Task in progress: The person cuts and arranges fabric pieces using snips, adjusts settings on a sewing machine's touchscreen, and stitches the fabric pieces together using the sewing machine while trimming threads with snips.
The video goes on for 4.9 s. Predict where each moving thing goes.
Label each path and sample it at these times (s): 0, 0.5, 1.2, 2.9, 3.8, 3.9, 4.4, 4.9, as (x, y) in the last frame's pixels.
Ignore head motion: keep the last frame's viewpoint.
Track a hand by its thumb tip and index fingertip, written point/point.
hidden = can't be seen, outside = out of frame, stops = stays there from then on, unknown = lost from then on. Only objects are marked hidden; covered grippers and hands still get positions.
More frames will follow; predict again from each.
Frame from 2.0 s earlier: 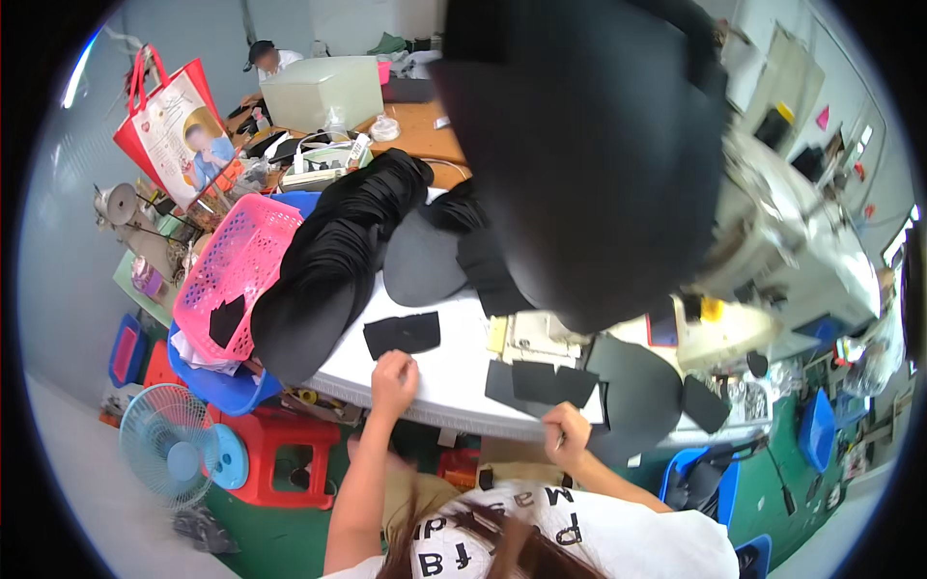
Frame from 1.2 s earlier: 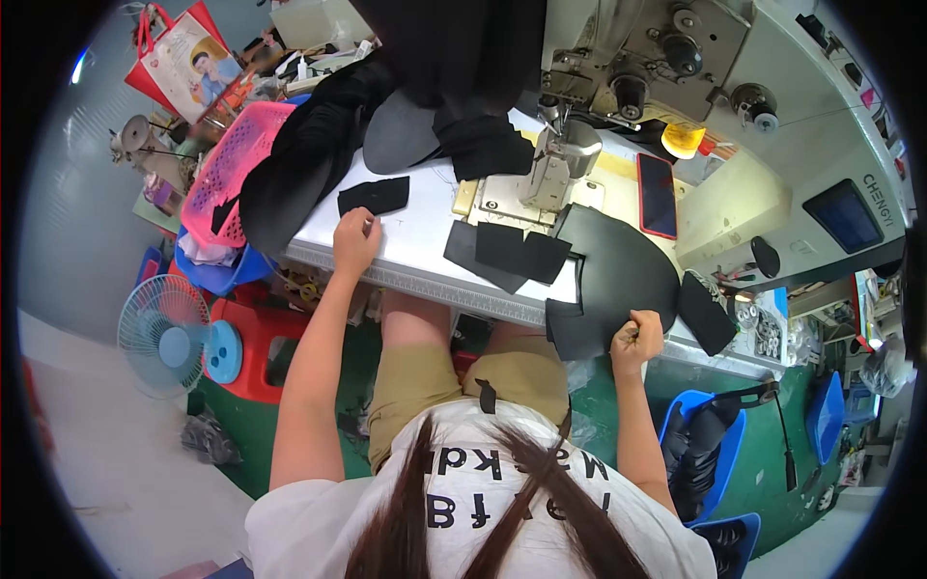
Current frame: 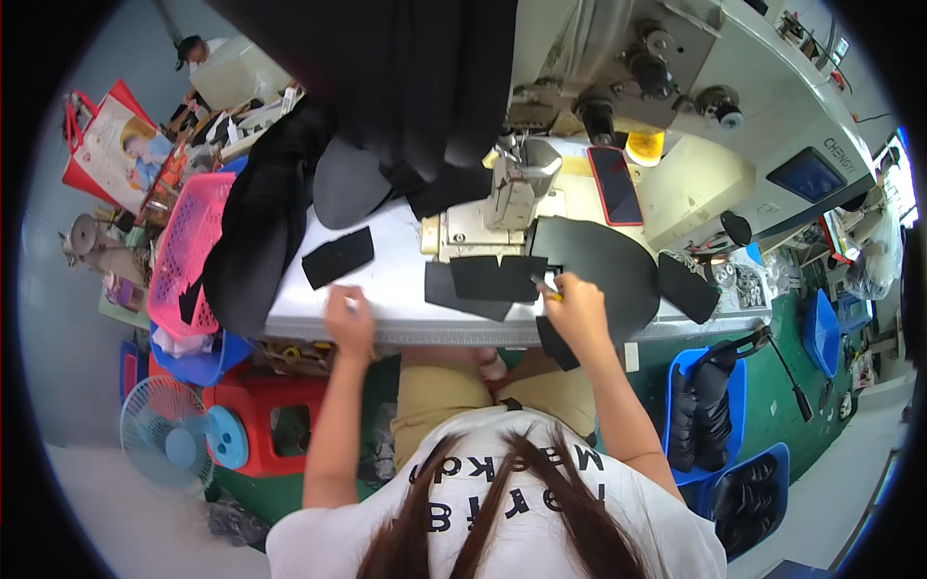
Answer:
yellow-handled thread snips: (546, 288) (523, 282) (520, 289) (538, 277) (533, 272) (534, 271) (535, 256) (546, 230)
small black fabric piece: (497, 278) (486, 279) (488, 291) (488, 295) (478, 279) (478, 278) (480, 267) (488, 232)
left hand: (357, 292)/(357, 295) (527, 311)/(497, 264) (298, 264)/(300, 254) (480, 298)/(475, 282) (476, 253)/(463, 267) (476, 253)/(461, 267) (487, 238)/(487, 239) (492, 207)/(485, 202)
right hand: (546, 289)/(556, 283) (512, 288)/(511, 299) (520, 295)/(524, 296) (501, 282)/(510, 289) (499, 264)/(502, 264) (499, 263)/(502, 265) (498, 251)/(500, 256) (508, 225)/(509, 230)

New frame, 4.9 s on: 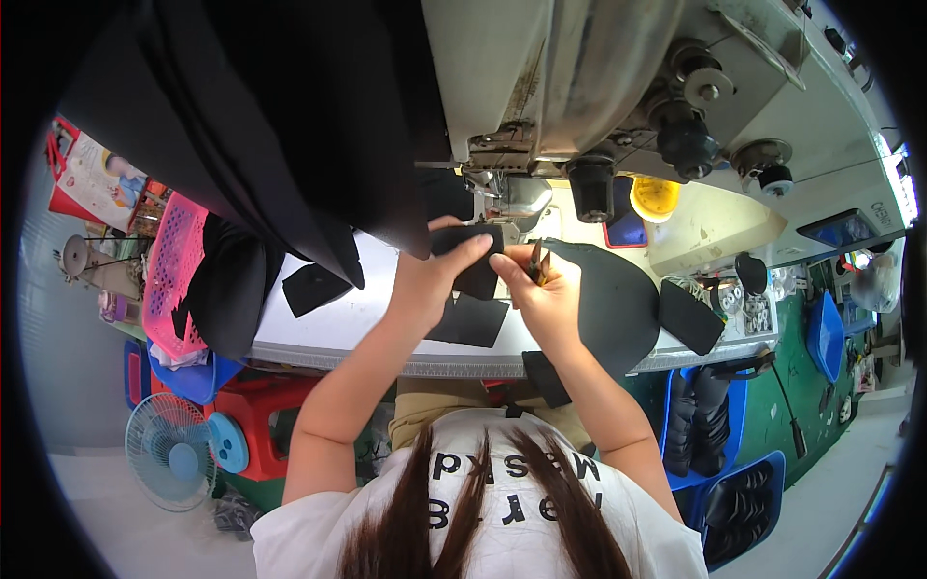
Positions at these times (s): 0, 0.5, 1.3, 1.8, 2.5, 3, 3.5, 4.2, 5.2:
yellow-handled thread snips: (537, 265) (603, 294) (595, 293) (584, 300) (564, 310) (496, 329) (516, 336) (510, 335) (543, 295)
small black fabric piece: (474, 261) (470, 229) (477, 231) (475, 217) (473, 204) (396, 261) hidden hidden hidden
small black fabric piece: (469, 321) (469, 321) (469, 321) (469, 321) (469, 321) (469, 321) (469, 321) (450, 342) (477, 303)
left hand: (477, 237)/(470, 229) (483, 204)/(477, 183) (482, 199)/(480, 181) (471, 184)/(463, 166) (485, 230)/(468, 202) (383, 254)/(373, 237) (431, 229)/(421, 201) (464, 328)/(459, 322) (475, 278)/(468, 265)
right hand: (494, 259)/(496, 262) (583, 275)/(584, 277) (579, 279)/(581, 284) unknown

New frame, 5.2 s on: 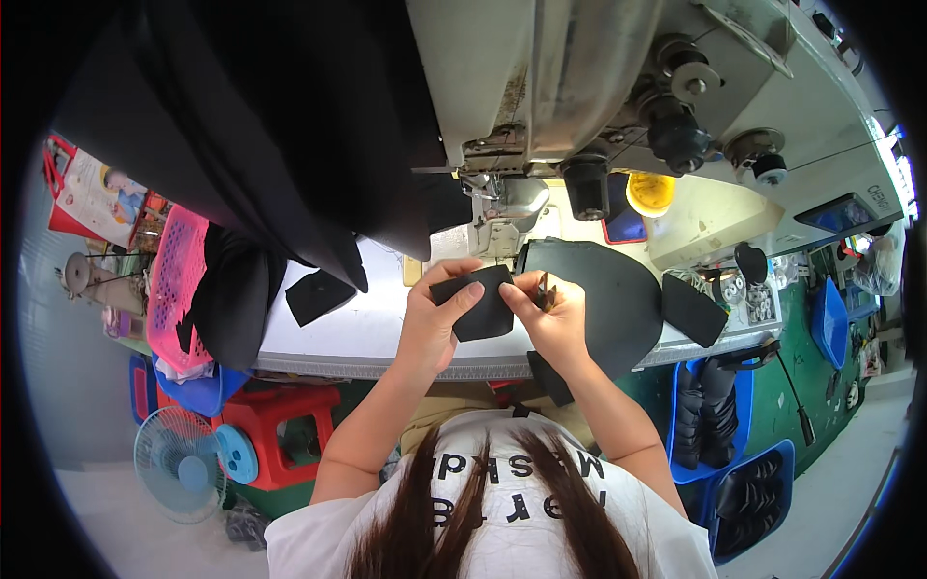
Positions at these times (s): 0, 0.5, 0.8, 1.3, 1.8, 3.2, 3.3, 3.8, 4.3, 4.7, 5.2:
yellow-handled thread snips: (546, 294) (554, 267) (580, 296) (585, 297) (580, 297) (513, 315) (509, 319) (524, 317) (513, 326) (496, 317) (511, 307)
small black fabric piece: (479, 304) (471, 234) (472, 228) (476, 230) (472, 217) (460, 288) (453, 291) (430, 288) (415, 300) (427, 287) (331, 285)
left hand: (477, 280)/(470, 267) (473, 203)/(470, 196) (473, 203)/(464, 183) (479, 200)/(462, 179) (460, 185)/(450, 171) (457, 284)/(451, 266) (454, 286)/(446, 269) (442, 322)/(428, 298) (346, 290)/(318, 275) (445, 305)/(418, 269) (347, 263)/(330, 256)
right hand: (501, 289)/(506, 295) (515, 262)/(514, 253) (558, 280)/(562, 278) (563, 281)/(564, 285) (561, 282)/(561, 284) (479, 323)/(477, 323) (475, 324)/(478, 329) (497, 324)/(496, 329) (490, 328)/(490, 328) (479, 319)/(485, 312) (488, 314)/(489, 314)

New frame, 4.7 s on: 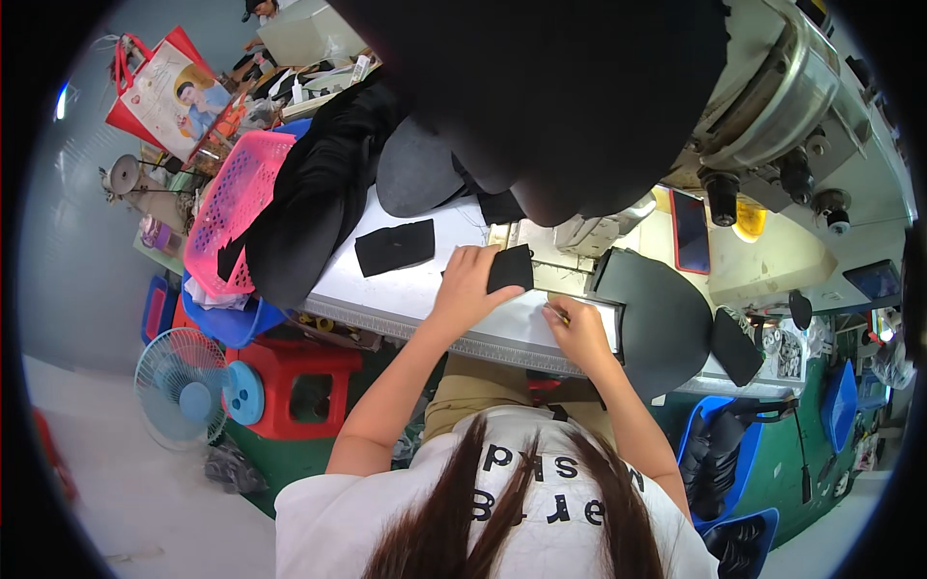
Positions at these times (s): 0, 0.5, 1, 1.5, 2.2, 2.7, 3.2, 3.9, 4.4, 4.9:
yellow-handled thread snips: (561, 314) (575, 308) (560, 306) (647, 283) (561, 293) (564, 306) (573, 308) (575, 309) (575, 312) (571, 302)
small black fabric piece: (504, 269) (412, 244) (410, 245) (436, 260) (436, 260) (436, 260) (436, 260) hidden hidden hidden
stack of sewn small black fabric pieces: (500, 207) (500, 207) (500, 207) (500, 207) hidden hidden (509, 217) (409, 262) (408, 250) (408, 250)
left hand: (515, 291)/(498, 251) (429, 227)/(411, 217) (404, 250)/(388, 228) (427, 241)/(411, 206) (536, 181)/(518, 140) (534, 191)/(512, 169) (532, 210)/(520, 185) (419, 258)/(402, 235) (411, 238)/(412, 202) (375, 182)/(363, 131)
right hand: (544, 312)/(550, 307) (553, 310)/(553, 310) (542, 309)/(544, 309) (640, 279)/(649, 279) (552, 289)/(548, 279) (555, 307)/(551, 298) (561, 306)/(559, 299) (562, 306)/(561, 302) (563, 310)/(562, 305) (560, 300)/(559, 298)

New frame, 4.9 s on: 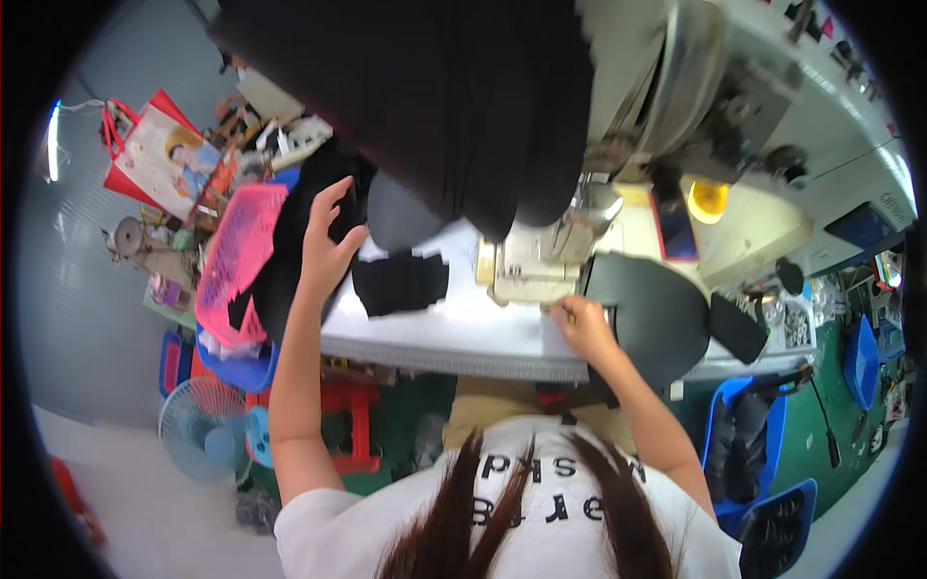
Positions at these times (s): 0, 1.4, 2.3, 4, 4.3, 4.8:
yellow-handled thread snips: (566, 314) (556, 318) (566, 327) (647, 324) (665, 344) (624, 280)
bundle of large black fabric pieces: (435, 101) (345, 43) (281, 219) (402, 170) stops
large curved black fabric piece: (659, 314) (659, 314) (659, 314) (659, 314) (659, 314) (656, 340)
left hand: (365, 229)/(348, 183) outside (246, 167)/(255, 144) (389, 282)/(381, 257) (376, 276)/(380, 254) (357, 274)/(357, 267)
right hand: (555, 314)/(554, 312) (549, 320)/(548, 315) (557, 328)/(553, 319) (628, 317)/(625, 315) (652, 335)/(649, 333) (615, 292)/(624, 277)

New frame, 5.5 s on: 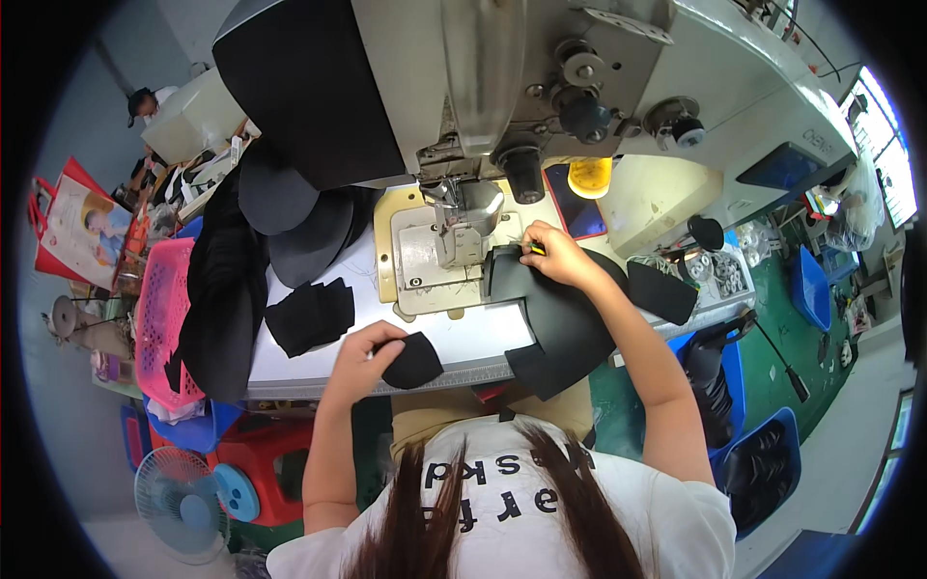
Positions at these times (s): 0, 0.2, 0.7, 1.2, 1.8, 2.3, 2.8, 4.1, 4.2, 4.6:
yellow-handled thread snips: (533, 249) (532, 268) (558, 301) (557, 333) (670, 313) (696, 320) (707, 338) hidden hidden hidden
small black sewn fabric piece: (411, 360) (435, 367) (479, 312) (490, 296) hidden hidden hidden hidden hidden hidden
large curved black fabric piece: (572, 308) (580, 314) (583, 295) (574, 280) (566, 292) stops
stack of flat black fabric pieces with gray backing: (662, 291) (662, 291) (662, 291) (662, 291) (662, 291) (660, 296) (682, 295) (186, 407) (178, 397) (166, 356)
left hand: (401, 347)/(403, 342) (430, 351)/(430, 349) (474, 286)/(477, 288) (489, 277)/(486, 279) (309, 292)/(309, 292) (389, 296)/(386, 284) (579, 370)/(595, 334) (177, 410)/(178, 409) (169, 399)/(170, 397) (158, 359)/(160, 356)
right hand: (523, 263)/(529, 251) (540, 268)/(538, 258) (556, 298)/(551, 288) (562, 323)/(559, 299) (662, 301)/(666, 300) (680, 309)/(687, 319) (692, 310)/(706, 314) (568, 235)/(563, 228) (584, 212)/(581, 206) (596, 199)/(598, 190)

